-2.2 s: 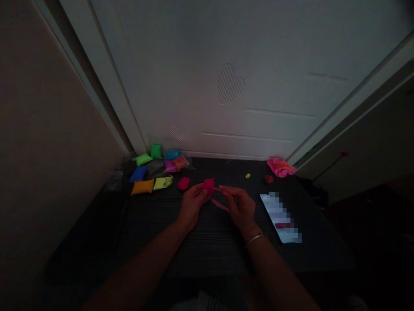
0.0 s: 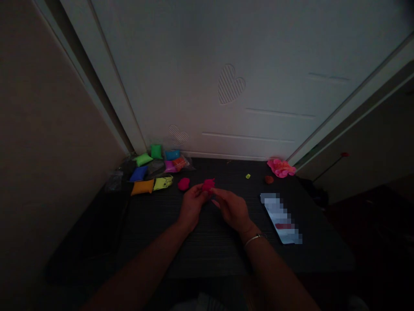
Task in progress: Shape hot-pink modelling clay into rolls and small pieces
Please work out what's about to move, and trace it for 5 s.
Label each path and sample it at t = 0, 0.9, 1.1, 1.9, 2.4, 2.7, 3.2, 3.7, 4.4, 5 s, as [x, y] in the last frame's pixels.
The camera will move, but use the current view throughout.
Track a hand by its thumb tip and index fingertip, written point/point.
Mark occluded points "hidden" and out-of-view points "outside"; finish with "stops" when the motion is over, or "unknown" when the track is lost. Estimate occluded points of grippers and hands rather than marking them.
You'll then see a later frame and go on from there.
thin pink sculpting stick: hidden hidden hidden [219, 191] [219, 193] [226, 186] [225, 185] [224, 185] [224, 187] [224, 183]
right hand: [218, 201]/[210, 192] [219, 201]/[212, 194] [215, 208]/[205, 203] [224, 195]/[222, 191] [223, 197]/[220, 193] [234, 189]/[234, 184] [238, 186]/[238, 181] [237, 185]/[237, 180] [236, 185]/[236, 181] [238, 181]/[238, 183]

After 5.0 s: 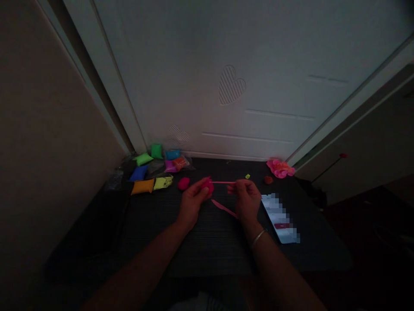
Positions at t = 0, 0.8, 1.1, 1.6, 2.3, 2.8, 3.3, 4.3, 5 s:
small hot-pink clay ball: [184, 183] [184, 183] [184, 183] [184, 183] [184, 183] [184, 183] [190, 184] [202, 186] hidden
thin pink sculpting stick: [224, 183] [222, 184] [222, 186] [228, 194] [238, 190] stops
left hand: [209, 188]/[207, 178] [207, 187]/[207, 184] [211, 190]/[209, 186] [210, 190]/[200, 175] [210, 189]/[206, 182] [209, 188]/[210, 183] [196, 181]/[196, 176] [209, 191]/[206, 176] [213, 198]/[214, 184]
right hand: [238, 181]/[238, 183] [236, 180]/[236, 186] [233, 181]/[233, 187] [237, 182]/[237, 190] [229, 183]/[227, 186] [213, 193]/[211, 194] [214, 190]/[215, 193] [211, 195]/[211, 188] [210, 198]/[207, 188]

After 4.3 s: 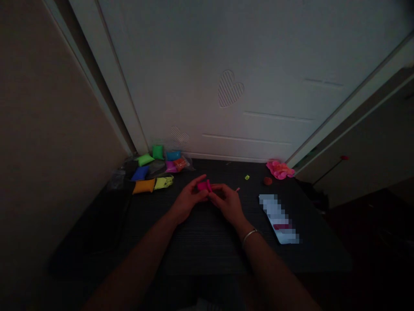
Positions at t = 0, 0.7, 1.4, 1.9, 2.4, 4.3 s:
left hand: [208, 191]/[206, 176] [212, 197]/[213, 184] [193, 192]/[217, 194] [194, 185]/[214, 184] [185, 183]/[200, 174] [198, 187]/[205, 178]
right hand: [210, 194]/[210, 188] [209, 197]/[206, 188] [193, 220]/[196, 210] unknown

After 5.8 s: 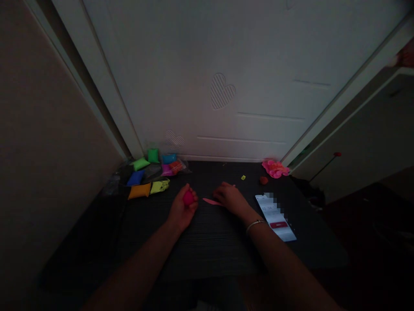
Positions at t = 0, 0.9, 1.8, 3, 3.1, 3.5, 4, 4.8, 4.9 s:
hot-pink clay lump: [188, 198] [196, 191] [194, 193] [194, 192] [195, 192] [196, 194] [194, 194] [192, 192] [191, 192]
left hand: [190, 186]/[190, 190] [191, 184]/[199, 185] [198, 187]/[199, 187] [203, 192]/[202, 190] [203, 192]/[203, 191] [204, 195]/[203, 191] [206, 198]/[202, 193] [204, 195]/[199, 189] [204, 196]/[198, 189]
right hand: [215, 195]/[214, 197] [200, 197]/[197, 186] [197, 202]/[196, 189] [203, 200]/[200, 191] [204, 202]/[200, 193] [205, 200]/[202, 196] stops

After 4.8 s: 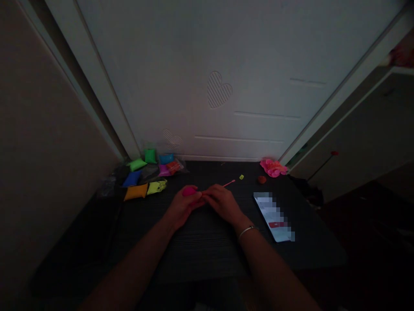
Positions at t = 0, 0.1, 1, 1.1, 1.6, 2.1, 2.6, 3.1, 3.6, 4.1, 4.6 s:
hot-pink clay lump: [189, 192] [188, 192] [190, 192] [191, 193] [195, 198] [193, 197] [192, 198] [194, 188] [191, 191] [195, 194] hidden
left hand: [201, 195]/[196, 189] [201, 195]/[195, 189] [202, 196]/[198, 189] [204, 198]/[199, 190] [207, 197]/[205, 195] [204, 193]/[202, 194] [195, 189]/[193, 184] [201, 193]/[194, 177] [193, 197]/[189, 180] [199, 188]/[202, 187] [201, 192]/[203, 192]
right hand: [204, 198]/[200, 196] [204, 199]/[199, 195] [204, 195]/[206, 193] [204, 195]/[206, 193] [207, 193]/[204, 187] [207, 192]/[207, 190] [205, 195]/[207, 190] [205, 194]/[209, 192] [214, 185]/[209, 179] [207, 193]/[203, 187] [205, 196]/[198, 185]

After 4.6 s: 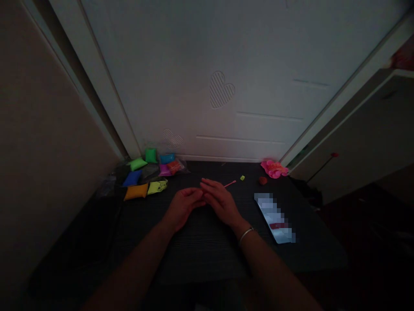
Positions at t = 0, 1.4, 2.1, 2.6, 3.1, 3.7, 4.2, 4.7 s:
left hand: [202, 193]/[205, 193] [203, 192]/[204, 193] [205, 194]/[206, 195] [205, 194]/[206, 193] [205, 195]/[206, 194] [205, 195]/[207, 195] [203, 193]/[204, 194] [190, 182]/[193, 181]
right hand: [207, 197]/[199, 185] [207, 196]/[201, 191] [206, 197]/[204, 193] [206, 198]/[200, 191] [205, 200]/[201, 192] [206, 199]/[201, 192] [206, 198]/[203, 192] [215, 189]/[209, 184]

